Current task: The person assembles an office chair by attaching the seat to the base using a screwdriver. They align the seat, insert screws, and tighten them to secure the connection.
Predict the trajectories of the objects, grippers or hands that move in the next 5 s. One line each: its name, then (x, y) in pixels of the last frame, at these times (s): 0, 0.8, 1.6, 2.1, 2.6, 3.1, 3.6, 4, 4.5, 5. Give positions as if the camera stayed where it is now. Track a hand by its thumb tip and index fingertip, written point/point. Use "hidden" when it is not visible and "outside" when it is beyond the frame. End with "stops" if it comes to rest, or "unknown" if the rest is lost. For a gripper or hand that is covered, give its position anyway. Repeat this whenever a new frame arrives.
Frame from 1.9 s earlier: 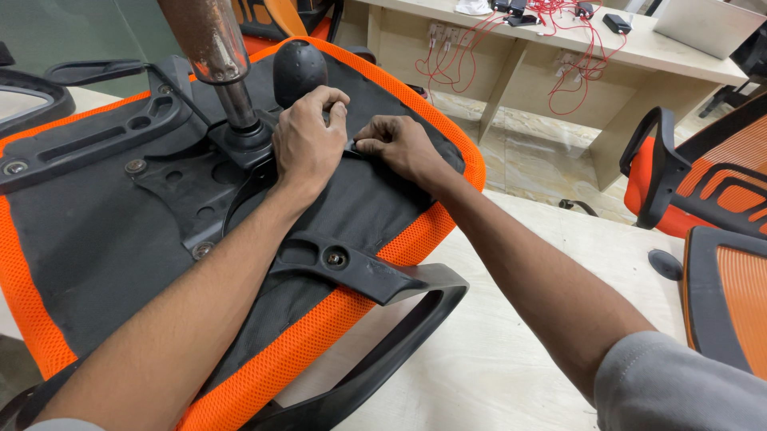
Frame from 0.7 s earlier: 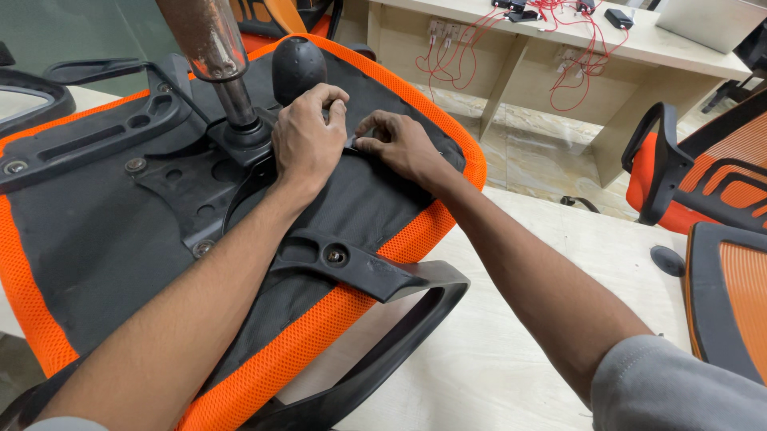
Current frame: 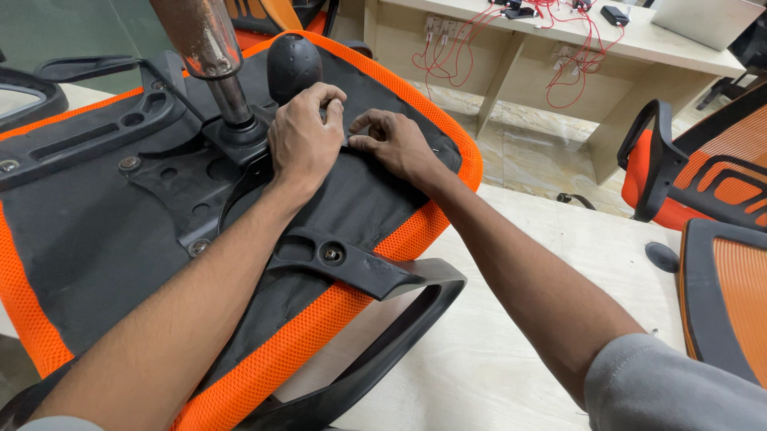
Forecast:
black-handled screwdriver: hidden (660, 348) (639, 383) (641, 294) (573, 174) (407, 42) (364, 41) (365, 45) stops
metal screw with washer: (348, 142) (352, 138) (362, 138) (362, 138) (362, 138) (362, 138) (362, 138) (362, 138) (362, 129) (364, 131)
left hand: (338, 101)/(339, 97) (346, 103)/(347, 97) (512, 216)/(506, 213) (516, 225)/(536, 189) (467, 175)/(471, 158) (362, 98)/(362, 88) (341, 110)/(354, 94) (339, 111)/(356, 98) (350, 113)/(360, 97) (367, 110)/(365, 103)
right hand: (349, 142)/(360, 135) (353, 137)/(370, 131) (604, 393)/(650, 394) (605, 304)/(630, 294) (584, 132)/(624, 103) (409, 22)/(398, 29) (354, 8)/(363, 10) (352, 7)/(361, 13) (353, 9)/(364, 2) (344, 11)/outside

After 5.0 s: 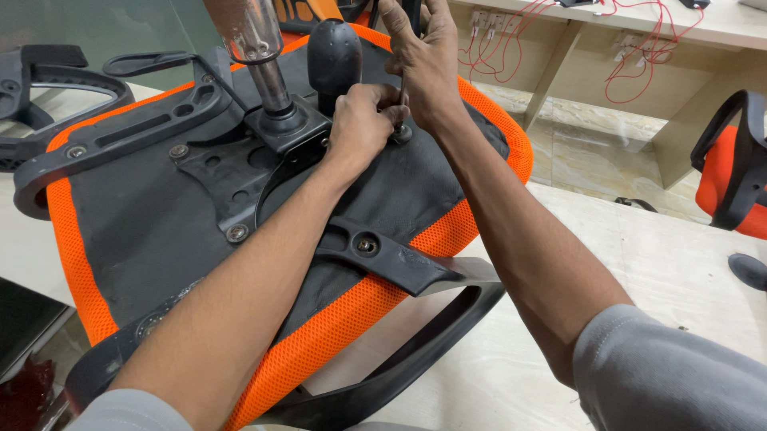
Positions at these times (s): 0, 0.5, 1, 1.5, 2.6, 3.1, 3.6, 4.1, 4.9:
black-handled screwdriver: (410, 36) (406, 22) (400, 2) outside (404, 10) (420, 12) (395, 11) (408, 11) (409, 11)
left hand: (406, 109)/(404, 101) (405, 113)/(404, 110) (401, 106)/(394, 113) (405, 101)/(406, 107) stops
right hand: (384, 6)/outside outside outside outside/(392, 14) (391, 17)/(400, 11) (386, 28)/(412, 25) (386, 18)/(388, 17) (386, 25)/(397, 19) (389, 35)/(412, 27)

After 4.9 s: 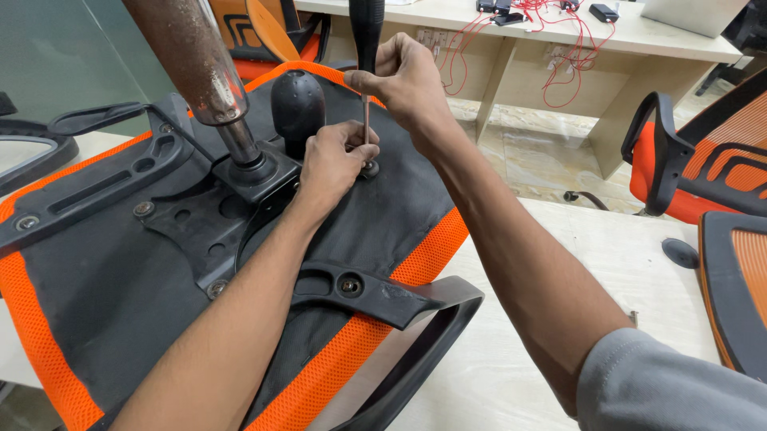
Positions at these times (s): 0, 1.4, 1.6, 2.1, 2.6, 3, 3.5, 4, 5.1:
black-handled screwdriver: (367, 55) (373, 60) (355, 61) (363, 58) (365, 58) (363, 58) (357, 62) (359, 61) (350, 61)
right hand: (350, 79)/(371, 69) (343, 83)/(357, 80) (339, 75)/(335, 69) (359, 74)/(352, 70) (360, 75)/(353, 65) (357, 73)/(352, 64) (339, 76)/(346, 70) (341, 73)/(340, 63) (340, 81)/(353, 73)

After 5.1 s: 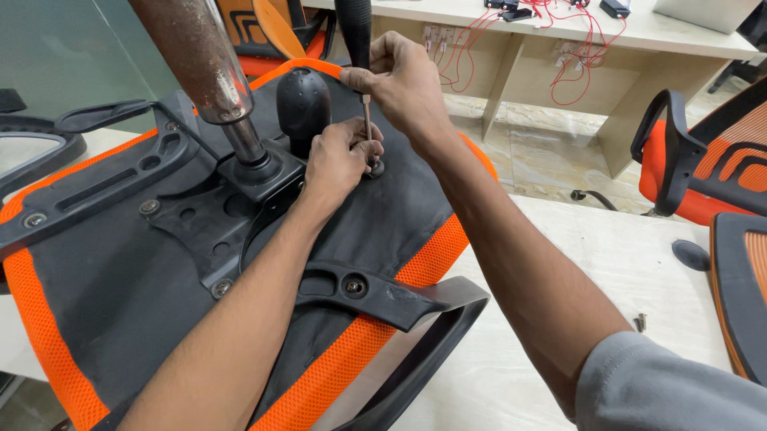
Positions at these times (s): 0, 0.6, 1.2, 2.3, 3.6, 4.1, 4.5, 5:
black-handled screwdriver: (360, 56) (374, 55) (376, 54) (363, 59) (375, 57) (367, 59) (369, 58) (378, 58)
right hand: (350, 77)/(363, 69) (362, 60)/(358, 58) (363, 70)/(369, 71) (354, 69)/(347, 60) (367, 74)/(359, 70) (361, 76)/(357, 64) (364, 81)/(364, 70) (367, 77)/(362, 70)

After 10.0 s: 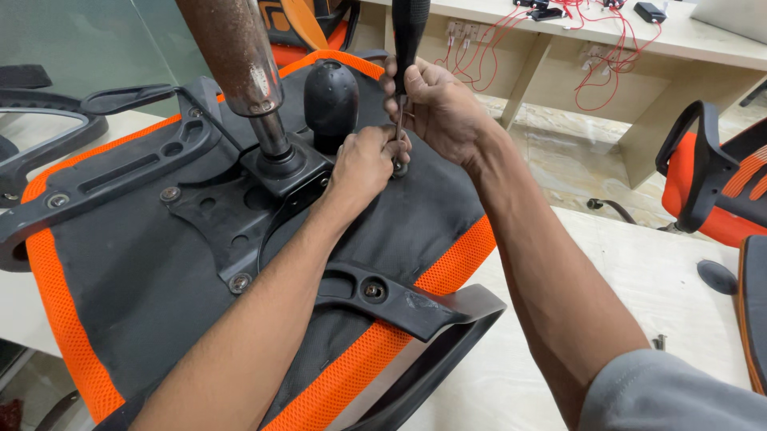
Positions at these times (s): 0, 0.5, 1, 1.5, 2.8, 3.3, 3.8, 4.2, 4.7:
black-handled screwdriver: (405, 60) (404, 61) (379, 65) (398, 61) (400, 61) (405, 63) (400, 60) (423, 60) (459, 56)
left hand: (401, 141)/(402, 148) (401, 141)/(403, 149) (400, 140)/(403, 150) (405, 139)/(405, 147) (398, 139)/(400, 143) (399, 149)/(395, 145) (402, 138)/(403, 149) (400, 146)/(396, 147) (411, 161)/(409, 157)
right hand: (404, 65)/(387, 72) (416, 61)/(391, 61) (387, 63)/(365, 77) (406, 56)/(383, 68) (410, 56)/(387, 62) (401, 64)/(392, 70) (400, 46)/(380, 52) (422, 56)/(405, 54) (473, 39)/(456, 34)

